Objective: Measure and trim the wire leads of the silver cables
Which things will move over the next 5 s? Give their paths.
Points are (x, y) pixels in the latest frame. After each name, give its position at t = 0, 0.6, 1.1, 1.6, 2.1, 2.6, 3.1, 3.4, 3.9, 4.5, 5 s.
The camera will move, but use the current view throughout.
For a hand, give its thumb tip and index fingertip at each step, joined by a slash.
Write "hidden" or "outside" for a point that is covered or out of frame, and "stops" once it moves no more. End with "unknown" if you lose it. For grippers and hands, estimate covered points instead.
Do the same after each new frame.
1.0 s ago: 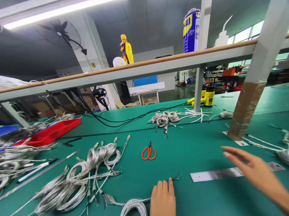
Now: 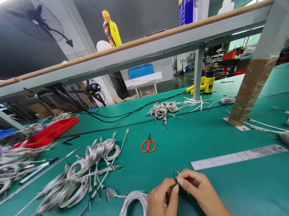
left hand: (176, 187)/(178, 191) (179, 186)/(178, 199) (175, 184)/(177, 194) (174, 185)/(179, 191) (176, 185)/(181, 189) (176, 182)/(177, 178) (180, 187)/(175, 175) (181, 189)/(179, 188) (177, 183)/(179, 189) (180, 183)/(183, 192) (177, 181)/(180, 189)
right hand: (177, 179)/(179, 185) (178, 181)/(181, 183) (180, 177)/(179, 179) (173, 193)/(170, 204) (174, 208)/(171, 204) (172, 209)/(174, 210) (177, 181)/(175, 181) (178, 186)/(178, 182) (177, 179)/(177, 183) (178, 175)/(181, 183) (180, 169)/(180, 181)

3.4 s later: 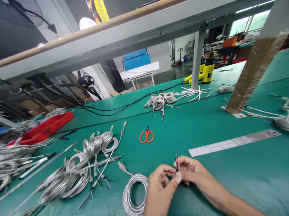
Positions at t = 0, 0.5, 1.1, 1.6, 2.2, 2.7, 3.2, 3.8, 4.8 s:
left hand: (179, 175)/(177, 174) (175, 169)/(177, 175) (178, 170)/(181, 177) (175, 168)/(177, 175) (175, 169)/(177, 175) (177, 170)/(179, 179) (179, 172)/(179, 178) (172, 168)/(176, 174) (174, 170)/(176, 172)
right hand: (176, 173)/(176, 169) (175, 166)/(175, 170) (176, 162)/(178, 170) (177, 157)/(178, 168) (175, 165)/(176, 173) (175, 165)/(175, 166) (175, 166)/(177, 168) (175, 167)/(176, 175) (165, 197)/(172, 193)

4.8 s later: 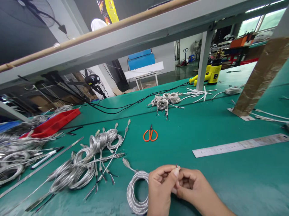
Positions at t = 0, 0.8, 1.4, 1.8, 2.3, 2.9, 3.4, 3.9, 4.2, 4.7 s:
left hand: (179, 168)/(181, 170) (180, 170)/(181, 175) (178, 171)/(182, 176) (178, 170)/(179, 171) (179, 171)/(181, 173) (178, 171)/(181, 174) (182, 171)/(185, 178) (187, 175)/(188, 186) (186, 176)/(188, 188) (180, 174)/(182, 182)
right hand: (169, 194)/(176, 191) (181, 169)/(178, 172) (180, 174)/(179, 176) (171, 194)/(171, 192) (171, 196)/(172, 201) (173, 196)/(174, 195) (182, 172)/(177, 169) (182, 168)/(177, 175) (182, 172)/(178, 170) (174, 192)/(168, 197)

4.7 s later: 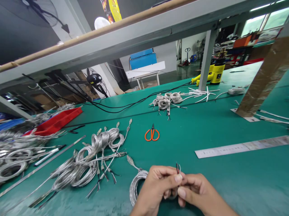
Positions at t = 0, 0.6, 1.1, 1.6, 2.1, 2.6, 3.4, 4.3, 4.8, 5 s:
coiled silver USB cable: (140, 190) (141, 191) (142, 192) (142, 192) (142, 192) (142, 192) (144, 191) stops
left hand: (183, 174)/(186, 183) (182, 170)/(185, 174) (183, 173)/(184, 172) (181, 171)/(183, 172) (182, 172)/(184, 173) (183, 172)/(186, 174) (192, 171)/(187, 180) (194, 172)/(193, 181) (192, 174)/(194, 181) (191, 175)/(193, 181)
right hand: (178, 192)/(171, 197) (177, 198)/(181, 205) (175, 208)/(173, 207) (175, 203)/(177, 205) (175, 201)/(182, 200) (179, 186)/(180, 190) (186, 168)/(193, 185) (187, 159)/(195, 175) (187, 158)/(194, 173) (188, 157)/(194, 172)

